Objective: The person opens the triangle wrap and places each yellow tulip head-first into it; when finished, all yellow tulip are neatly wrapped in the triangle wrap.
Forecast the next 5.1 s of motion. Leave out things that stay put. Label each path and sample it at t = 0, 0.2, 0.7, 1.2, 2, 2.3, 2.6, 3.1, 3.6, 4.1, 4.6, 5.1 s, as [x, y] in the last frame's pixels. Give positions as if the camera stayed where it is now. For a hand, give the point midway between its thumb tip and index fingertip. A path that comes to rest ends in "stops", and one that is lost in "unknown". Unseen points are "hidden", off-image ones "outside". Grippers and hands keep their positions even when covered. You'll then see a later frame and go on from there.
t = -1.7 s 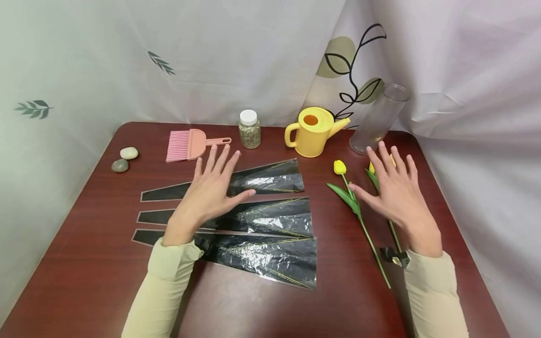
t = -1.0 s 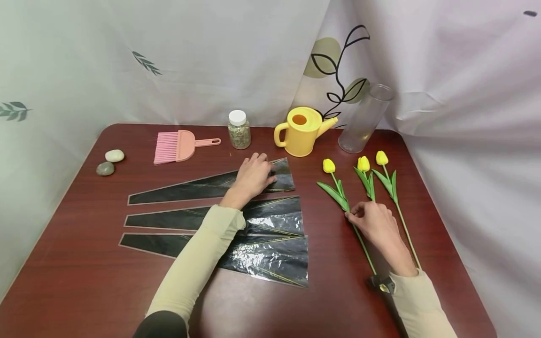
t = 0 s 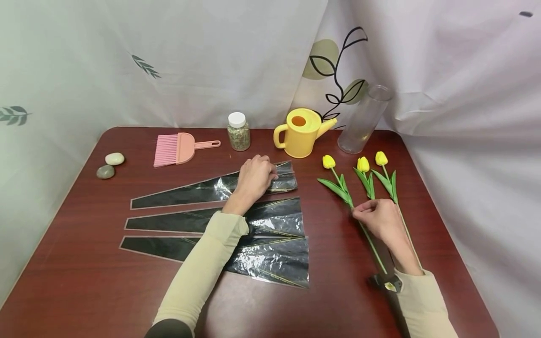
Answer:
yellow tulip: [351, 207] [351, 204] [359, 187] [344, 171] [295, 183] [293, 183] [293, 183] [266, 186] [258, 185] [255, 185] [237, 186] [237, 186]
right hand: [356, 213] [354, 212] [356, 190] [337, 169] [328, 165] [336, 172] [333, 180] [301, 183] [312, 172] [317, 178] [297, 175] [360, 192]

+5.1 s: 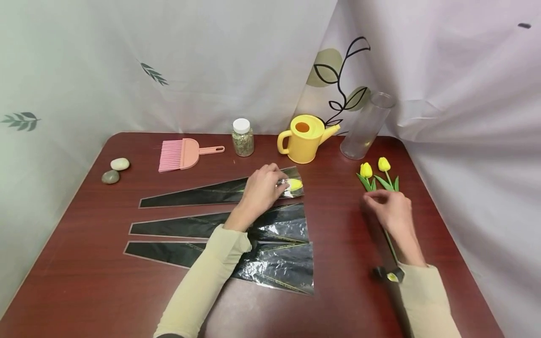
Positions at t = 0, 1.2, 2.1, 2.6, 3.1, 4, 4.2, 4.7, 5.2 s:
yellow tulip: [379, 212] [371, 213] [382, 205] [330, 210] [309, 217] [309, 220] [308, 220] [284, 222] [271, 220]
left hand: [285, 186] [289, 225] [289, 221] [291, 219] [288, 220] [289, 221] stops
right hand: [364, 196] [373, 217] [377, 207] [326, 211] [309, 219] [350, 221] [348, 222] [326, 223] [316, 215]

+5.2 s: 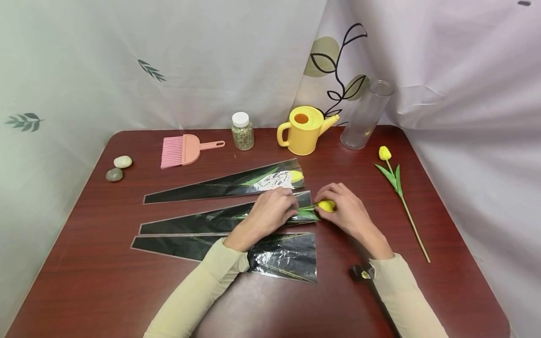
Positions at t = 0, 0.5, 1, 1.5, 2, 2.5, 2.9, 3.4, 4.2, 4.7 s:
yellow tulip: [271, 212] [271, 213] [249, 214] stops
yellow tulip: [402, 198] [402, 198] [402, 198] [402, 198] [402, 198] [404, 198] [403, 199] [399, 201] [401, 225] [350, 235]
left hand: [294, 213] [294, 212] [295, 211] [295, 210] [304, 257] [302, 258] [303, 250] [304, 250] [306, 248] [308, 246]
right hand: [316, 206] [336, 206] [318, 205] [339, 199] [411, 198] [406, 203] [404, 201] [398, 201] [393, 227] [343, 238]

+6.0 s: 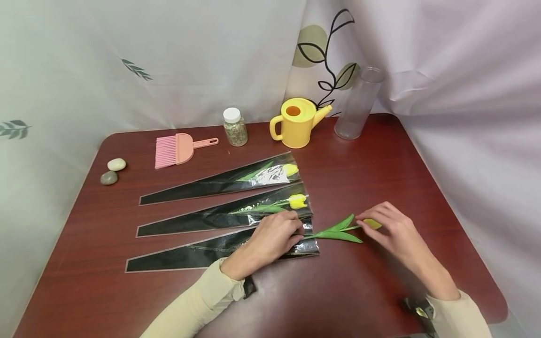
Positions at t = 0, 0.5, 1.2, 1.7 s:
yellow tulip: [309, 236] [309, 237] [272, 243] [271, 242]
right hand: [356, 223] [356, 233] [317, 243] [347, 228]

